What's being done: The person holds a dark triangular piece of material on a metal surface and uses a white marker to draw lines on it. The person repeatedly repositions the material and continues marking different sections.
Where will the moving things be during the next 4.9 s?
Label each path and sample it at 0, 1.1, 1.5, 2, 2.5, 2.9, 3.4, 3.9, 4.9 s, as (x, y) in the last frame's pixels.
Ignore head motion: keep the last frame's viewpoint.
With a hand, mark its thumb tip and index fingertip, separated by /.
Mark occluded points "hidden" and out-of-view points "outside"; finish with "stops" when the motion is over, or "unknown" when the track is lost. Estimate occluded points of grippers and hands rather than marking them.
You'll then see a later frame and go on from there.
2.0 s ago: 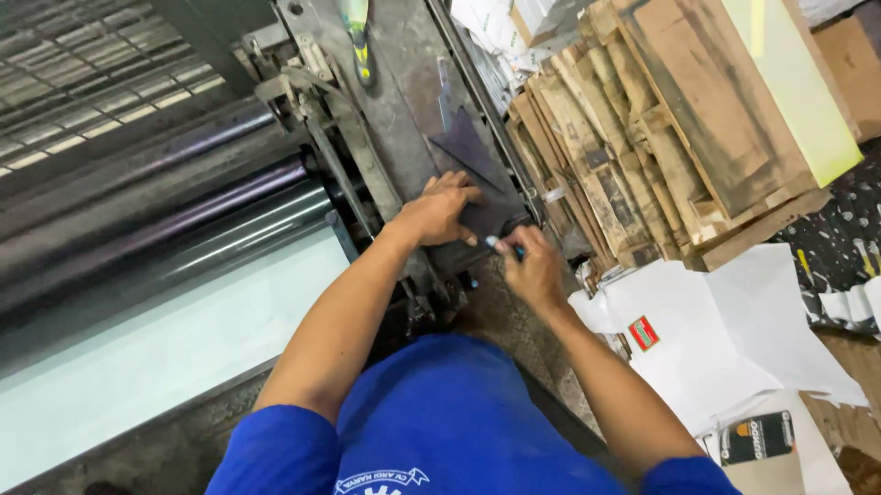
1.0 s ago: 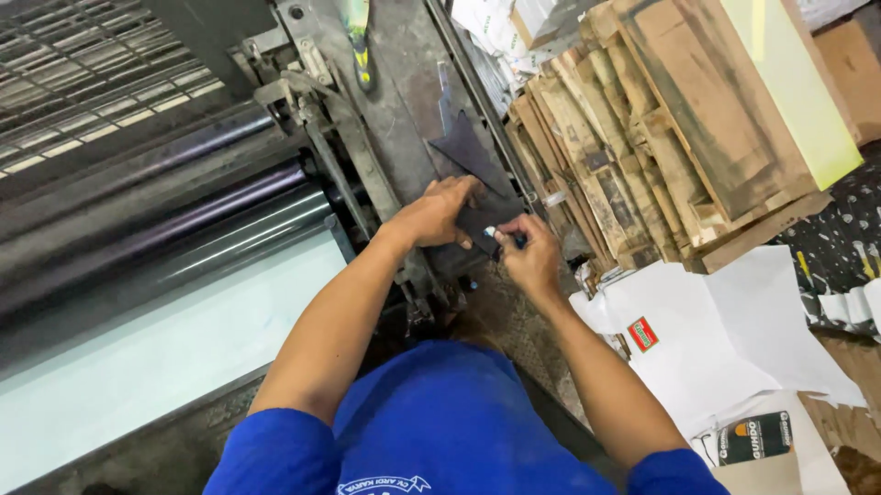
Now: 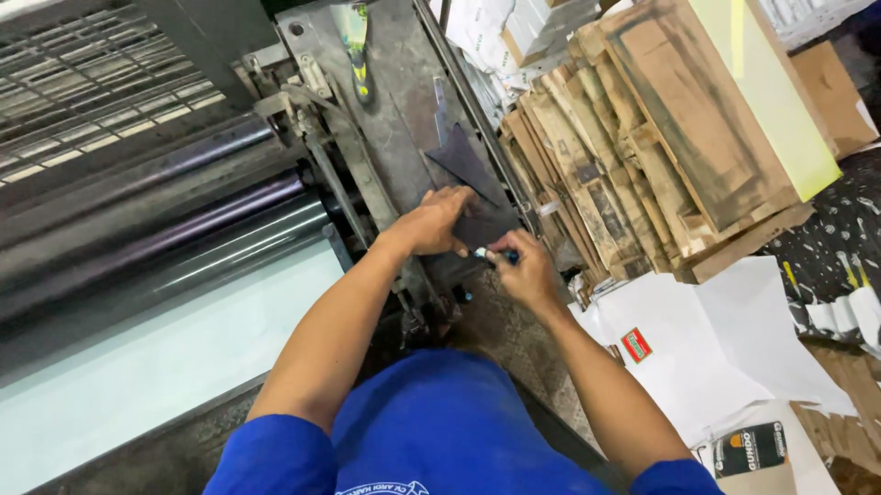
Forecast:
dark triangular piece: (480, 230) (480, 229) (479, 228) (479, 229) (480, 231) (476, 217) (486, 211) (478, 228) (485, 227)
small white-tipped marker tool: (494, 254) (515, 228) (496, 253) (497, 248) (503, 261) (547, 241) (556, 229) (511, 226) (496, 242)
left hand: (463, 253)/(476, 203) (462, 253)/(475, 209) (459, 253)/(473, 211) (459, 252)/(473, 205) (459, 253)/(474, 211) (470, 232)/(473, 198) (486, 192)/(487, 190) (478, 198)/(472, 194) (481, 206)/(469, 196)
right hand: (492, 246)/(499, 243) (506, 236)/(513, 232) (495, 244)/(501, 240) (494, 242)/(500, 237) (501, 256)/(506, 250) (543, 238)/(544, 236) (549, 221)/(548, 218) (507, 220)/(516, 215) (491, 233)/(498, 229)

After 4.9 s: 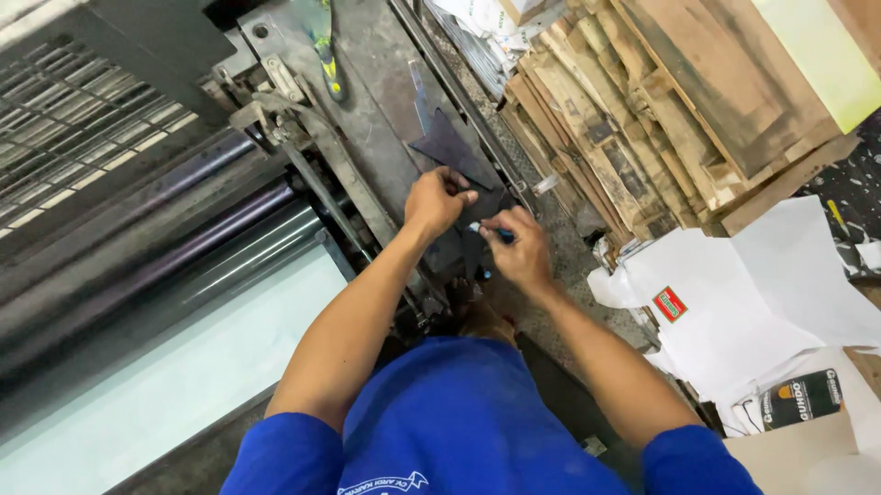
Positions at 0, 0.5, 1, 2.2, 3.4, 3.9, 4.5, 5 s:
small white-tipped marker tool: (490, 231) (487, 237) (487, 244) (481, 259) (483, 264) (495, 238) (486, 249) (483, 266)
right hand: (485, 223)/(491, 217) (482, 230)/(488, 224) (483, 235)/(489, 230) (479, 253)/(485, 246) (480, 264)/(483, 256) (484, 248)/(491, 244) (484, 243)/(487, 236) (479, 257)/(482, 251)

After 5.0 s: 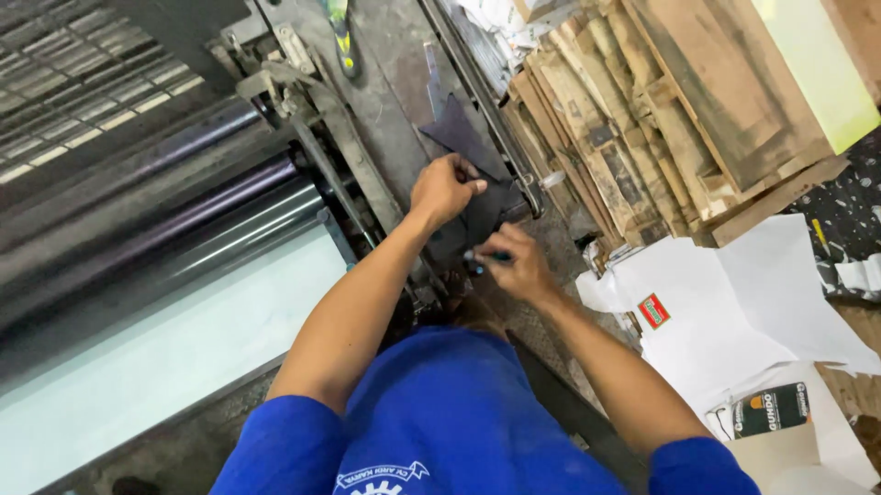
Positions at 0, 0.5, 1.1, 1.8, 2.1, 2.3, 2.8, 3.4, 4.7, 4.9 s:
dark triangular piece: (485, 209) (483, 207) (484, 213) (485, 211) (480, 224) (486, 208) (486, 204) (483, 206) (471, 170) (454, 190)
small white-tipped marker tool: (486, 256) (486, 255) (516, 205) (501, 222) (499, 213) (493, 229) (486, 242) (485, 256) (536, 220) (511, 238)
left hand: (481, 185)/(468, 177) (480, 184)/(467, 174) (483, 185)/(470, 178) (484, 188)/(471, 180) (482, 187)/(470, 180) (484, 184)/(472, 175) (481, 183)/(468, 174) (480, 182)/(466, 174) (426, 142)/(427, 126) (418, 148)/(459, 157)
right hand: (483, 247)/(487, 241) (485, 246)/(489, 240) (501, 217)/(507, 213) (494, 219)/(503, 215) (489, 218)/(495, 212) (488, 220)/(493, 213) (484, 232)/(489, 227) (487, 250)/(489, 243) (495, 230)/(523, 214) (465, 249)/(488, 230)

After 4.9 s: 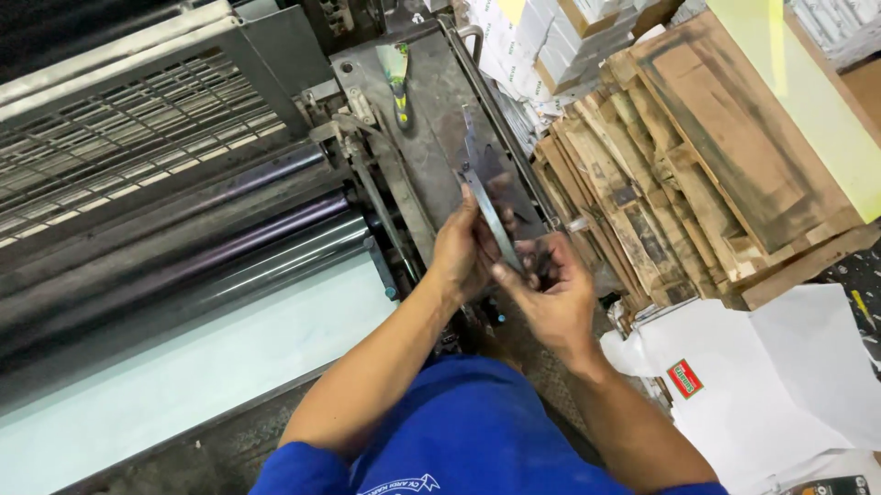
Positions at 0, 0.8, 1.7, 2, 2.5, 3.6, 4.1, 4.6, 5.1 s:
dark triangular piece: (493, 220) (493, 228) (494, 243) (496, 246) (492, 236) (530, 236) (545, 231) (543, 254) (590, 260)
small white-tipped marker tool: (542, 264) (521, 234) (524, 222) (524, 221) (514, 251) (591, 225) (605, 228) (588, 235) (630, 227)
left hand: (463, 184)/(498, 193) (484, 194)/(509, 206) (490, 203)/(513, 227) (495, 211)/(509, 243) (492, 201)/(508, 231) (480, 264)/(491, 294) (525, 268)/(529, 240) (520, 246)/(535, 264) (562, 265)/(582, 281)
right hand: (500, 272)/(521, 256) (520, 223)/(528, 225) (520, 223)/(527, 225) (524, 221)/(531, 223) (502, 247)/(509, 248) (562, 214)/(563, 221) (585, 213)/(580, 219) (564, 247)/(565, 230) (625, 227)/(601, 235)

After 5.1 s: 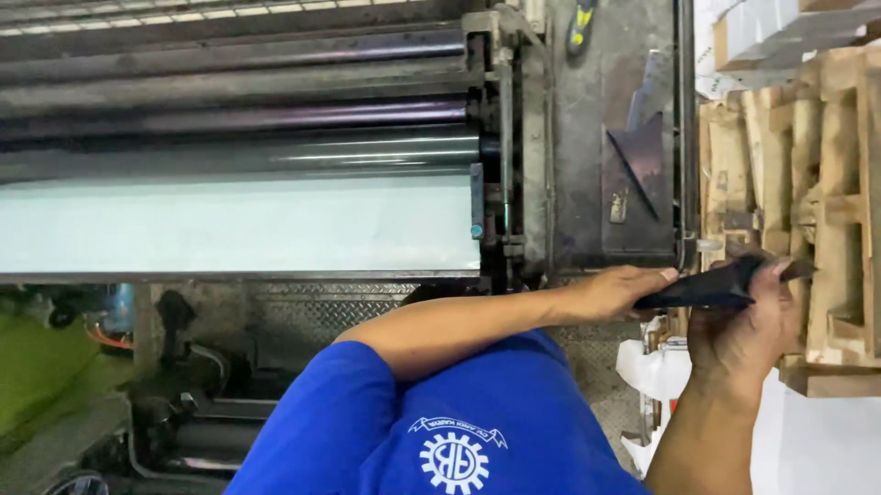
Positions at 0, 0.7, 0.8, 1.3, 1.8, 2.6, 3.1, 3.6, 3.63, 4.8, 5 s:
dark triangular piece: (716, 286) (647, 226) (616, 175) (571, 119) (593, 121) (605, 134) stops
dark triangular piece: (640, 155) (640, 155) (640, 155) (639, 148) (683, 185) (686, 224) (657, 233) (644, 242) (649, 240) (640, 240) (640, 243)
small white-tipped marker tool: (787, 271) (733, 241) (691, 220) (679, 237) (669, 252) (619, 291) (673, 295) (653, 265) stops
left hand: (667, 275)/(678, 300) (617, 250)/(610, 229) (596, 211)/(580, 192) (558, 130)/(552, 95) (584, 159)/(577, 127) (648, 230)/(654, 219) (631, 220)/(636, 197) (620, 238)/(634, 215) (619, 242)/(636, 215) (600, 248)/(634, 219) (600, 248)/(636, 220)
right hand: (783, 269)/(742, 265) (733, 227)/(697, 228) (687, 207)/(678, 204) (623, 196)/(647, 195) (649, 239)/(659, 238) (643, 269)/(639, 269) (693, 281)/(671, 274) (653, 261)/(658, 262) stops

